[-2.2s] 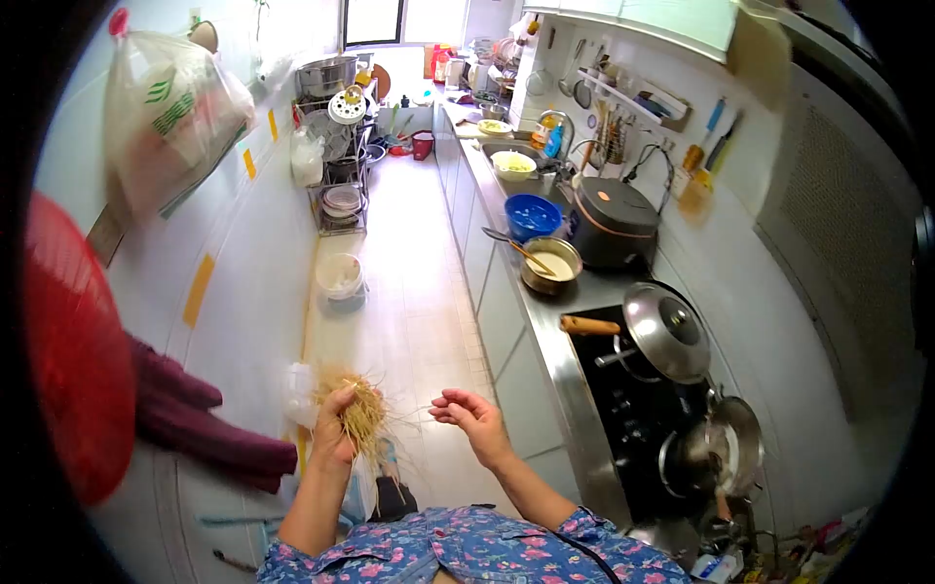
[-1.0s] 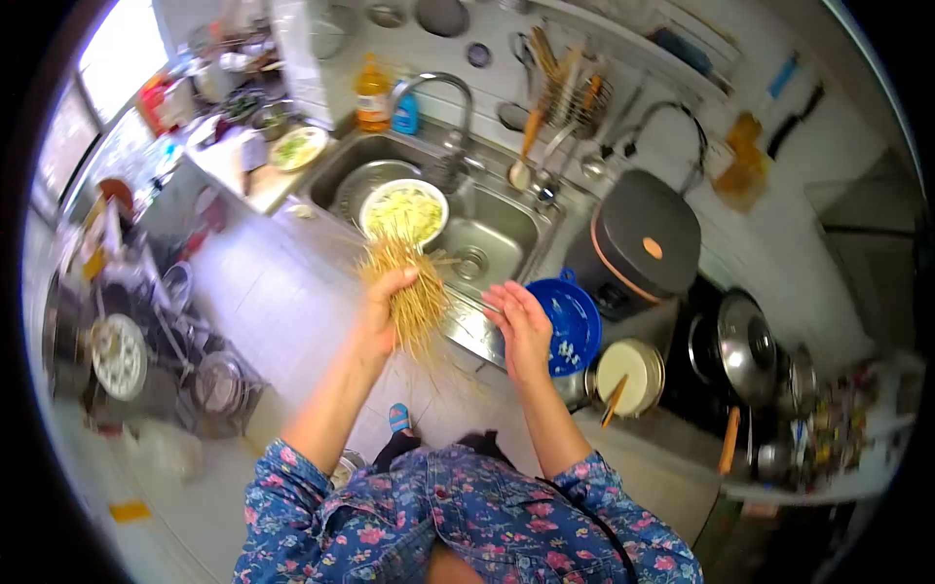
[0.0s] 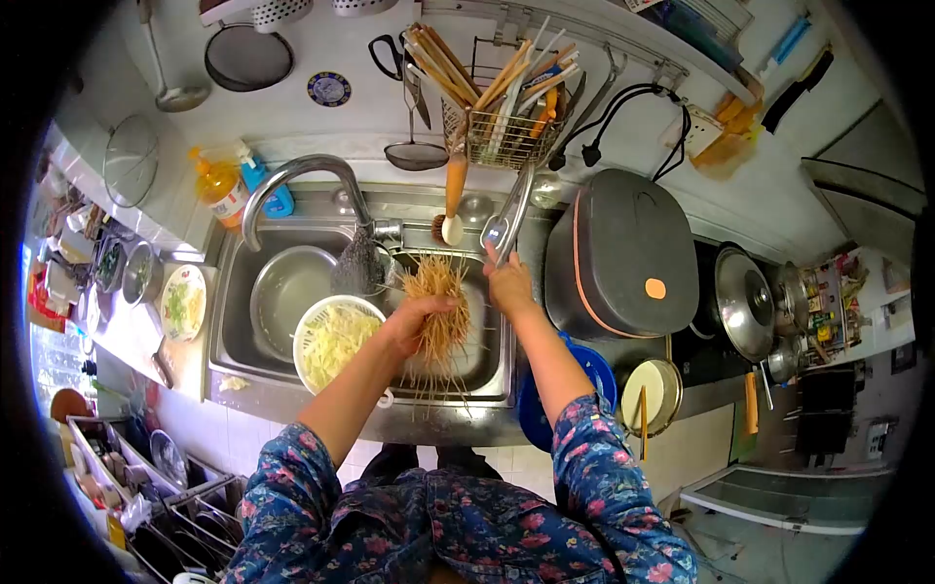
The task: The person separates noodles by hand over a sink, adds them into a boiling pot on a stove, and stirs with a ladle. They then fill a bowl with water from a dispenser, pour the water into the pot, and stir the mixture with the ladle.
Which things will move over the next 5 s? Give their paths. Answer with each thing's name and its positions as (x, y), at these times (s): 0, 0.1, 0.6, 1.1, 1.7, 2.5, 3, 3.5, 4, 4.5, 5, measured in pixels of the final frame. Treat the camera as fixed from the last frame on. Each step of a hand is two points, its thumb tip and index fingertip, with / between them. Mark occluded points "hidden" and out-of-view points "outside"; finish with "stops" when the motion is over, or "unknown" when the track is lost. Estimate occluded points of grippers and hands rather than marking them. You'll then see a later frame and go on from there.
bundle of yellow straw-like noodles: (438, 312) (440, 308) (466, 310) (482, 309) (481, 310) (476, 308) (466, 296) (484, 270) (488, 309) (481, 300) (501, 305)
left hand: (450, 303)/(458, 298) (453, 297)/(462, 296) (486, 297)/(490, 284) (507, 299)/(508, 280) (502, 313)/(496, 285) (498, 310)/(491, 287) (483, 278)/(487, 269) (510, 257)/(501, 238) (503, 310)/(480, 288) (496, 310)/(473, 284) (502, 314)/(482, 286)
right hand: (494, 279)/(488, 270) (493, 274)/(488, 261) (489, 280)/(486, 278) (516, 286)/(510, 276) (515, 302)/(499, 290) (509, 298)/(492, 286) (495, 265)/(481, 266) (522, 250)/(502, 244) (510, 301)/(486, 285) (508, 298)/(482, 280) (514, 303)/(493, 282)

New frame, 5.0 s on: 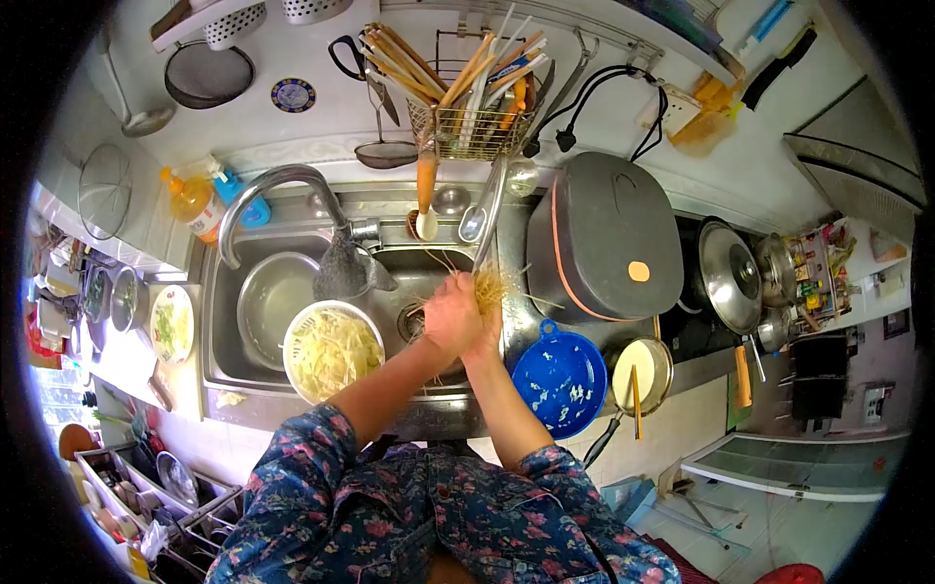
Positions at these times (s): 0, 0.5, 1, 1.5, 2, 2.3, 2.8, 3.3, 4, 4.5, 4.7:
bundle of yellow straw-like noodles: (484, 298) (440, 308) (463, 306) (448, 302) (462, 312) (451, 306) (458, 317) (459, 314) (445, 306) (407, 303) (396, 303)
left hand: (486, 306)/(463, 281) (461, 299)/(460, 284) (489, 295)/(488, 278) (463, 286)/(465, 271) (485, 307)/(482, 287) (469, 292)/(471, 278) (476, 314)/(477, 296) (484, 314)/(482, 294) (464, 301)/(463, 288) (419, 286)/(424, 281) (410, 290)/(413, 279)
right hand: (496, 295)/(473, 276) (472, 286)/(458, 281) (505, 286)/(480, 276) (496, 281)/(478, 265) (499, 307)/(490, 288) (479, 296)/(480, 279) (504, 297)/(491, 285) (503, 254)/(495, 247) (474, 267)/(463, 244) (465, 298)/(462, 297) (443, 338)/(443, 337)

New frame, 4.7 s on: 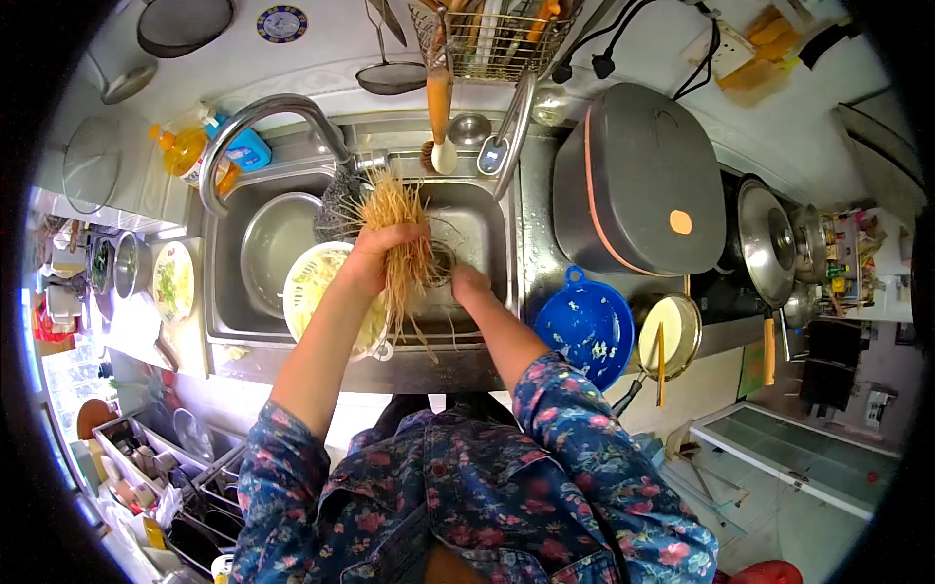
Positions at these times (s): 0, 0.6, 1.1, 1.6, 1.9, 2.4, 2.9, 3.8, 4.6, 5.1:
bundle of yellow straw-like noodles: (400, 245) (381, 250) (371, 236) (408, 220) (421, 218) (401, 246) (488, 378) (824, 395) (855, 280) (843, 245)
left hand: (417, 230)/(422, 217) (392, 242)/(399, 219) (384, 208)/(398, 200) (426, 195)/(440, 194) (453, 204)/(446, 183) (428, 234)/(430, 217) (496, 282)/(499, 274) (839, 380)/(835, 375) (860, 258)/(857, 255) (846, 230)/(843, 226)
right hand: (458, 281)/(459, 280) (447, 300)/(442, 295) (437, 277)/(433, 280) (507, 269)/(497, 260) (531, 275)/(523, 260) (489, 331)/(491, 308) (603, 486)/(598, 466) (802, 472)/(804, 462) (852, 344)/(856, 337) (833, 302)/(836, 294)

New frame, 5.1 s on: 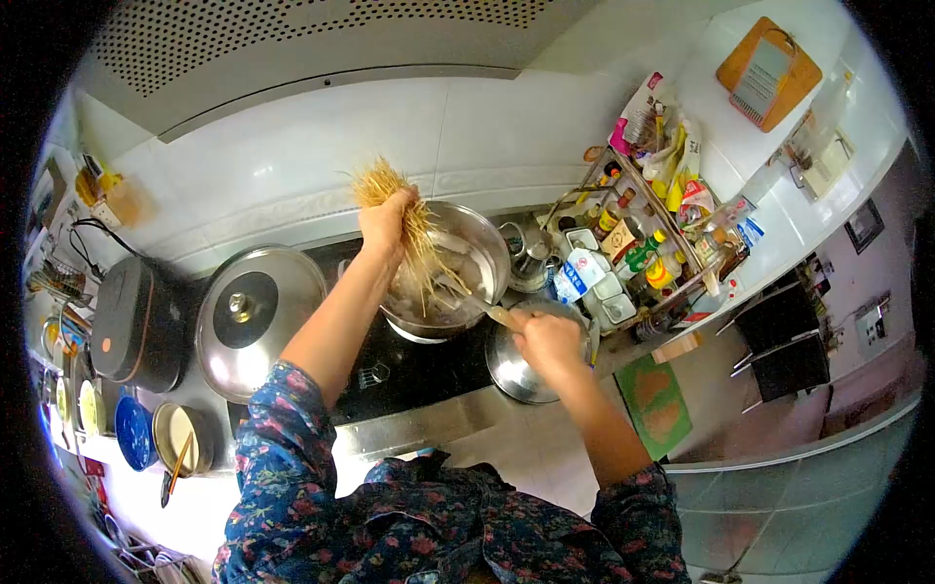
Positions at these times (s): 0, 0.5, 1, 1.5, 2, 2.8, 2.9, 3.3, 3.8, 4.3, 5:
bundle of yellow straw-like noodles: (403, 225) (428, 262) (452, 281) (452, 281) hidden hidden hidden hidden hidden hidden hidden
metal ladle with wooden handle: (479, 302) (529, 281) (521, 267) (469, 284) (467, 284) (468, 278) (461, 260) (476, 283) (478, 289) (456, 307) (465, 269)
left hand: (412, 190)/(409, 188) (443, 242)/(421, 235) (428, 245)/(432, 234) (431, 238)/(431, 227) (451, 232)/(440, 238) (429, 353)/(445, 365) (425, 366)/(441, 377) (406, 397)/(418, 407) (397, 410)/(408, 420) (400, 415)/(411, 424) (413, 409)/(426, 418)
right hand: (517, 340)/(522, 319) (573, 312)/(576, 292) (591, 302)/(587, 279) (531, 300)/(517, 286) (536, 303)/(516, 290) (511, 292)/(498, 276) (508, 285)/(496, 268) (507, 303)/(502, 293) (513, 296)/(504, 302) (485, 338)/(470, 315) (491, 302)/(479, 285)

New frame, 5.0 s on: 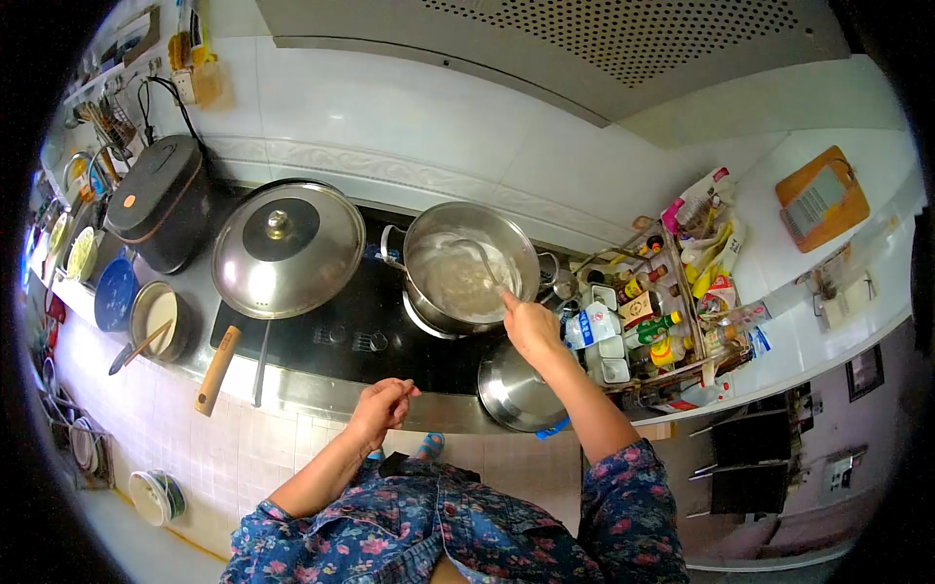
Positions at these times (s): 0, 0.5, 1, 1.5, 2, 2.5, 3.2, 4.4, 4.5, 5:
metal ladle with wooden handle: (494, 280) (494, 315) (512, 290) (483, 314) (514, 297) (500, 308) (514, 285) (481, 318) stops
left hand: (406, 381)/(413, 394) (410, 381)/(418, 393) (408, 381)/(415, 394) (416, 381)/(423, 394) (402, 390)/(408, 402) (398, 395)/(405, 408) (381, 397)/(390, 409) (413, 451)/(422, 457) (402, 464)/(412, 467) (269, 505)/(282, 505)
right hand: (512, 314)/(507, 295) (519, 313)/(509, 316) (543, 309)/(535, 300) (516, 348)/(506, 323) (525, 324)/(523, 306) (520, 304)/(516, 312) (539, 303)/(532, 296) (499, 400)/(498, 375) (472, 430)/(466, 413) (310, 510)/(296, 502)

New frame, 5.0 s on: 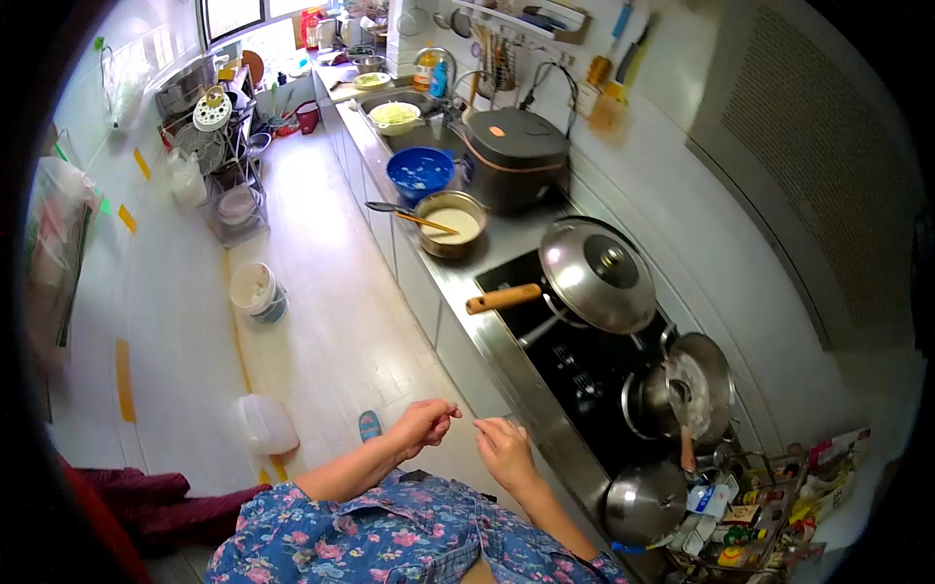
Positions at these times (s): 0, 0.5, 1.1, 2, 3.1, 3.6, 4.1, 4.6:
left hand: (450, 406)/(457, 415) (300, 283)/(306, 291) (311, 195)/(316, 200) (260, 132)/(261, 135) (276, 93)/(278, 94) (278, 77)/(280, 78) (301, 67)/(299, 68) (299, 51)/(298, 54)
right hand: (480, 437)/(477, 423) (331, 291)/(331, 282) (325, 187)/(321, 190) (270, 124)/(269, 129) (285, 84)/(282, 89) (284, 76)/(282, 80) (304, 63)/(303, 66) (302, 50)/(303, 51)

